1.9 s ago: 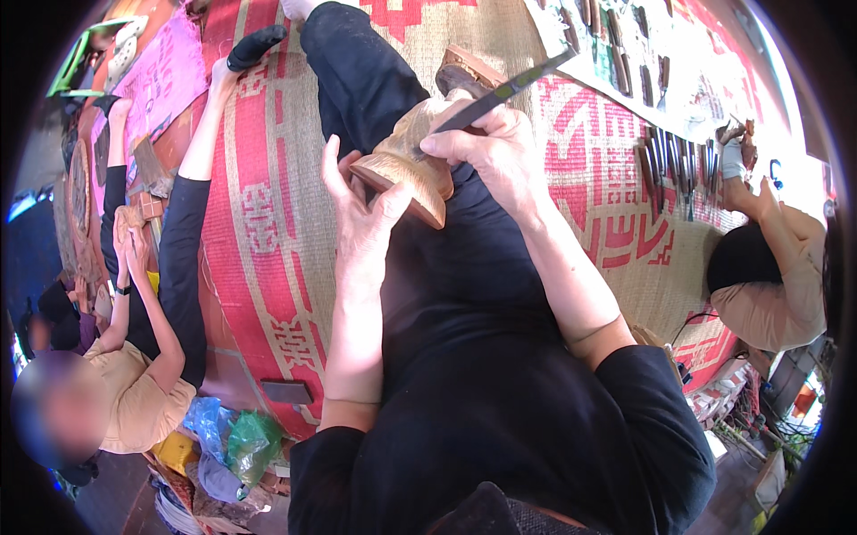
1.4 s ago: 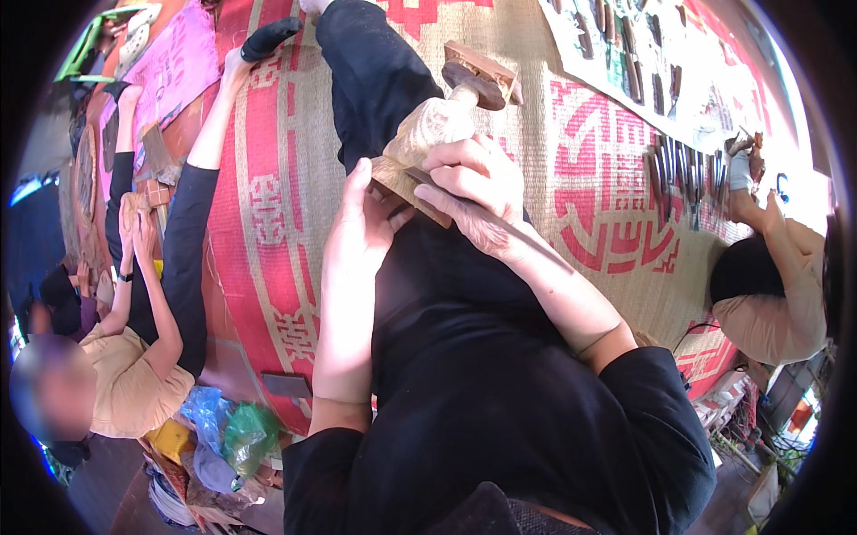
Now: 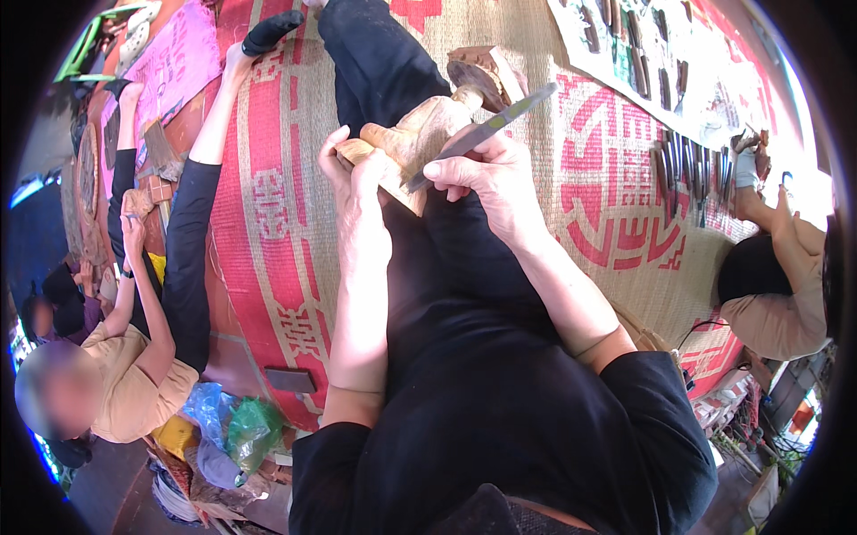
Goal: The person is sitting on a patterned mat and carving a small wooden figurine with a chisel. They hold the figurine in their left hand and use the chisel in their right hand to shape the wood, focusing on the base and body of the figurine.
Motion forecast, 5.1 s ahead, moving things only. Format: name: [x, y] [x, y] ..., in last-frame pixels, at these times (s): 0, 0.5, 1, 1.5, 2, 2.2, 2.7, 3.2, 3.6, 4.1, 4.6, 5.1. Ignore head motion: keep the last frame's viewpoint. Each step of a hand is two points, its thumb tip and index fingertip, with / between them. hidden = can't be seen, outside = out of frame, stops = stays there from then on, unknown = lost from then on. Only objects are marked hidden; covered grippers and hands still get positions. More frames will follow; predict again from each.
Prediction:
flat metal chisel: [482, 132] [494, 118] [497, 116] [499, 114] [494, 118] [499, 110] [496, 116] [490, 109] [505, 111] [513, 108] [500, 109] [525, 108]
left hand: [368, 154]/[347, 131] [382, 171]/[385, 153] [389, 176]/[386, 151] [384, 165]/[373, 136] [380, 163]/[367, 135] [377, 163]/[361, 134] [378, 158]/[356, 129] [443, 190]/[354, 127] [451, 199]/[365, 135] stops
right hand: [437, 163]/[443, 162] [444, 151]/[446, 144] [441, 152]/[445, 147] [445, 147]/[452, 145] [438, 156]/[439, 144] [446, 144]/[446, 135] [442, 153]/[441, 139] [445, 143]/[450, 139] [454, 148]/[457, 143] [459, 142]/[466, 139] [455, 144]/[459, 140] [463, 145]/[465, 134]

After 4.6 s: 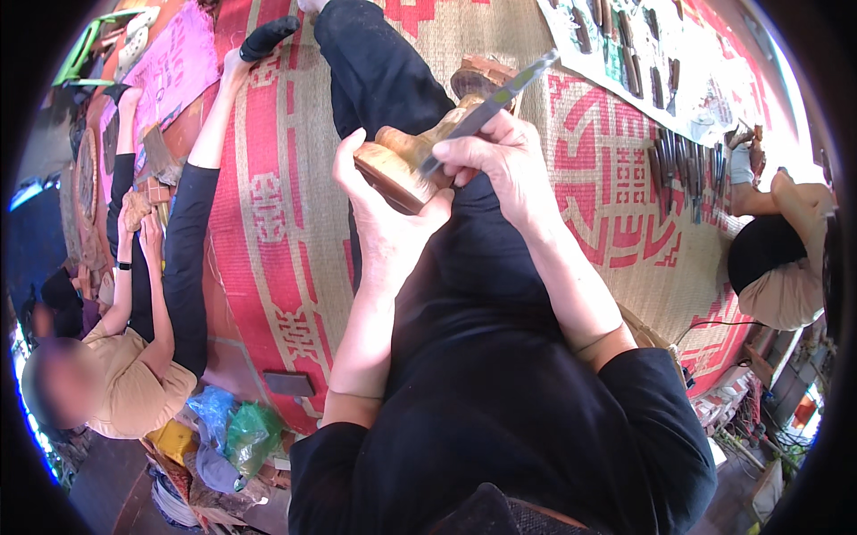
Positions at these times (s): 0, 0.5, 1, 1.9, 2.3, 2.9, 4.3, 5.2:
carved wooden figurine: [434, 136] [434, 135] [435, 139] [437, 140] [436, 141] [439, 141] [446, 145] [452, 146]
flat metal chisel: [490, 108] [514, 106] [515, 125] [500, 117] [490, 113] [498, 107] [497, 93] [475, 92]
right hand: [447, 143]/[451, 140] [455, 143]/[456, 133] [459, 160]/[463, 152] [461, 153]/[458, 148] [454, 147]/[446, 135] [452, 146]/[442, 127] [446, 126]/[438, 113] [437, 125]/[429, 115]

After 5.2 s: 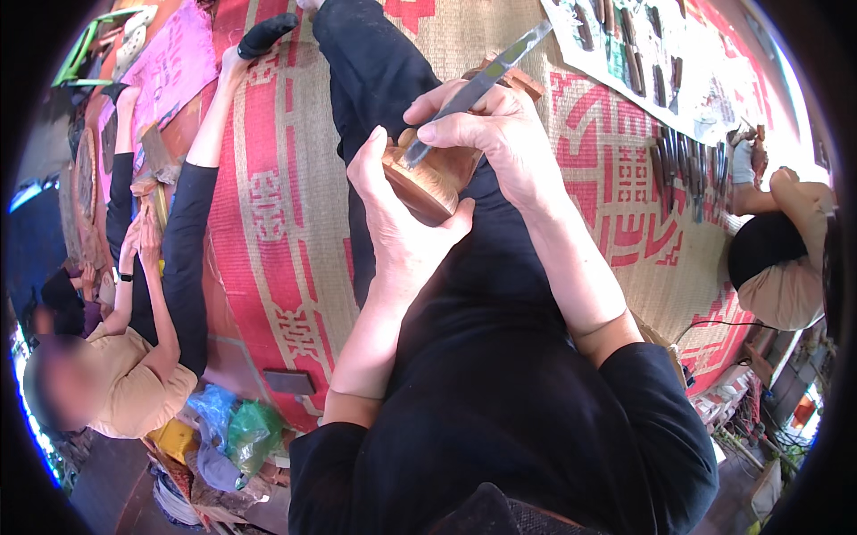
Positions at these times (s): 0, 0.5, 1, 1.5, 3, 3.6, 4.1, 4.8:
carved wooden figurine: [453, 144] [455, 148] [455, 156] [419, 140] [418, 137] [416, 137] [452, 221] [421, 230]
flat metal chisel: [477, 90] [511, 102] [528, 136] [532, 144] [539, 105] [540, 86] [488, 99] [498, 121]
left hand: [464, 203]/[380, 132] [459, 224]/[353, 137] [471, 222]/[391, 152] [440, 204]/[385, 161] [432, 200]/[384, 150] [415, 205]/[359, 146] [402, 256]/[405, 168] [399, 238]/[386, 156]
right hand: [437, 123]/[429, 114] [473, 128]/[469, 127] [469, 172]/[477, 172] [457, 188]/[458, 180] [465, 139]/[467, 135] [481, 109]/[478, 105] [461, 148]/[467, 146] [455, 154]/[454, 154]

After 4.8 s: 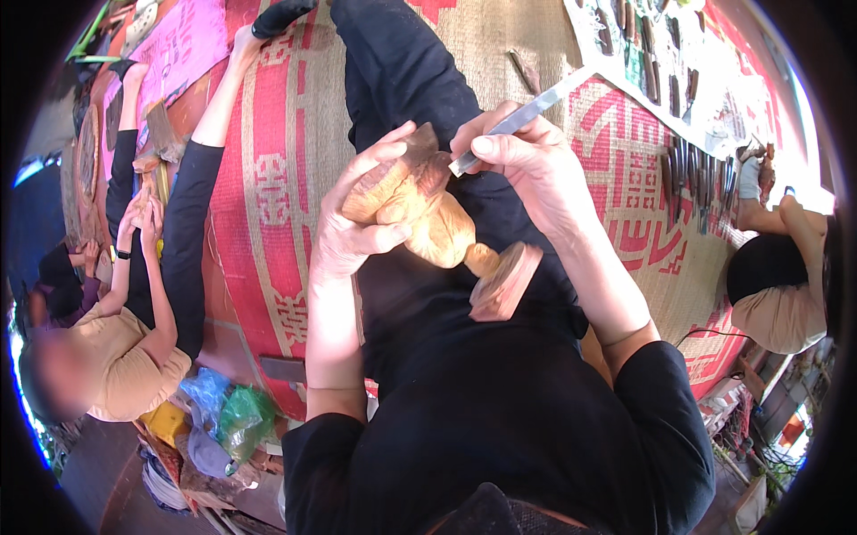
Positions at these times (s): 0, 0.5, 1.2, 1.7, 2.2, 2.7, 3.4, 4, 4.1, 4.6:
carved wooden figurine: [435, 222] [463, 229] stops
flat metal chisel: [522, 118] [530, 164] [521, 167] [528, 141] [527, 136] [518, 138] [509, 117] [509, 118] [504, 125] [509, 114]
left hand: [412, 228]/[404, 144] [449, 252]/[442, 149] [459, 246]/[450, 149] [459, 243]/[452, 150] unknown
right hand: [476, 147]/[475, 147] [475, 196]/[476, 190] [466, 208]/[468, 198] [476, 173]/[479, 176] [478, 171]/[477, 167] [474, 177]/[473, 176] [468, 166]/[464, 165] [470, 174]/[467, 178] [460, 178]/[457, 174] [466, 166]/[465, 162]

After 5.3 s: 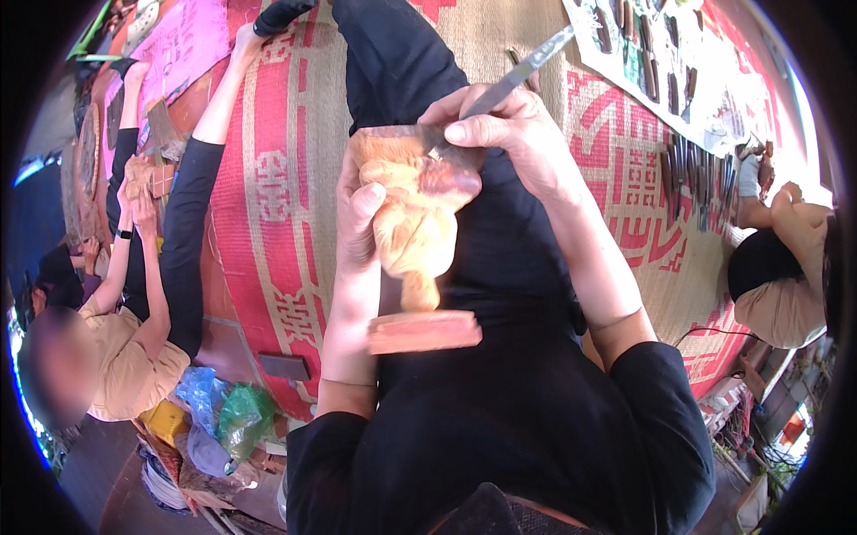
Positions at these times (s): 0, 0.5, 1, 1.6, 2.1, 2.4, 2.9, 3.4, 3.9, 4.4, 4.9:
carved wooden figurine: [418, 238] [433, 251] [431, 253] [433, 253] [437, 257] [439, 262] [437, 264] [432, 266] [433, 268] [443, 264] [467, 236]
flat metal chisel: [502, 90] [522, 116] [532, 115] [524, 126] [513, 126] [520, 121] [521, 124] [515, 119] [524, 117] [547, 124] [570, 124]
left hand: [379, 190]/[392, 145] [402, 194]/[427, 148] [401, 184]/[433, 149] [406, 183]/[434, 149] [422, 202]/[435, 161] [430, 215]/[438, 168] [448, 236]/[440, 175] [458, 238]/[440, 177] [465, 233]/[455, 187] [483, 228]/[461, 181] [436, 207]/[441, 140]
right hand: [452, 133]/[453, 136] [459, 172]/[465, 166] [466, 175]/[477, 171] [465, 182]/[473, 180] [460, 186]/[467, 175] [469, 169]/[464, 156] [473, 182]/[473, 174] [467, 176]/[474, 173] [483, 180]/[487, 178] [508, 170]/[503, 161] [537, 158]/[516, 141]

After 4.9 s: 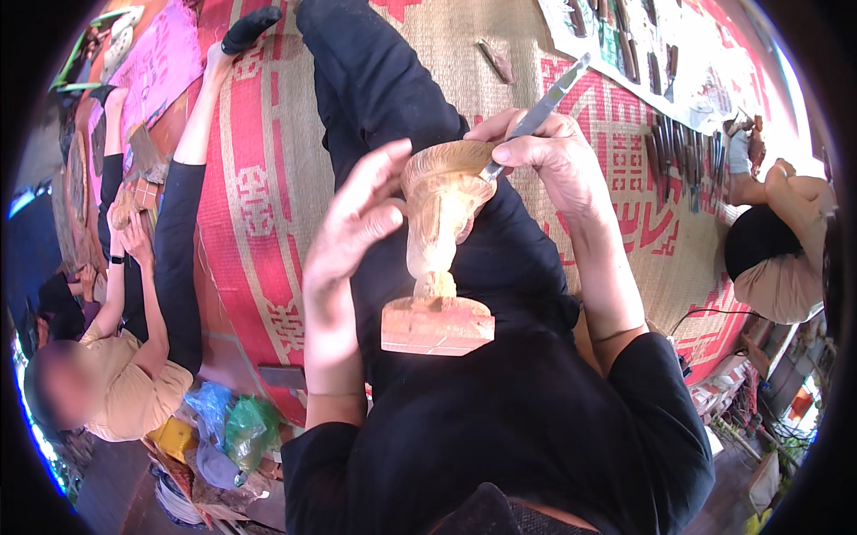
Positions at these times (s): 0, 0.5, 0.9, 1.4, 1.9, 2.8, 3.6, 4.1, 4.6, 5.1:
carved wooden figurine: [438, 241] [415, 240] [359, 219] [385, 216] [378, 213] [375, 226] [371, 237] [371, 245] [379, 251] [380, 246]
flat metal chisel: [537, 115] [527, 119] [554, 131] [531, 138] [546, 122] [510, 124] [536, 121] [526, 131] [507, 134] [513, 127]
left hand: [402, 215]/[407, 145] [459, 244]/[395, 163] [403, 201]/[363, 155] [421, 193]/[373, 151] [416, 192]/[372, 157] [419, 227]/[368, 165] [421, 233]/[359, 167] [425, 237]/[362, 169] [438, 241]/[375, 174] [438, 242]/[377, 171]
right hand: [503, 154]/[482, 138] [483, 152]/[465, 139] [493, 155]/[489, 147] [457, 163]/[456, 156] [483, 141]/[482, 145] [466, 156]/[461, 149] [475, 163]/[479, 161] [468, 183]/[471, 175] [454, 190]/[458, 181] [459, 181]/[464, 172]

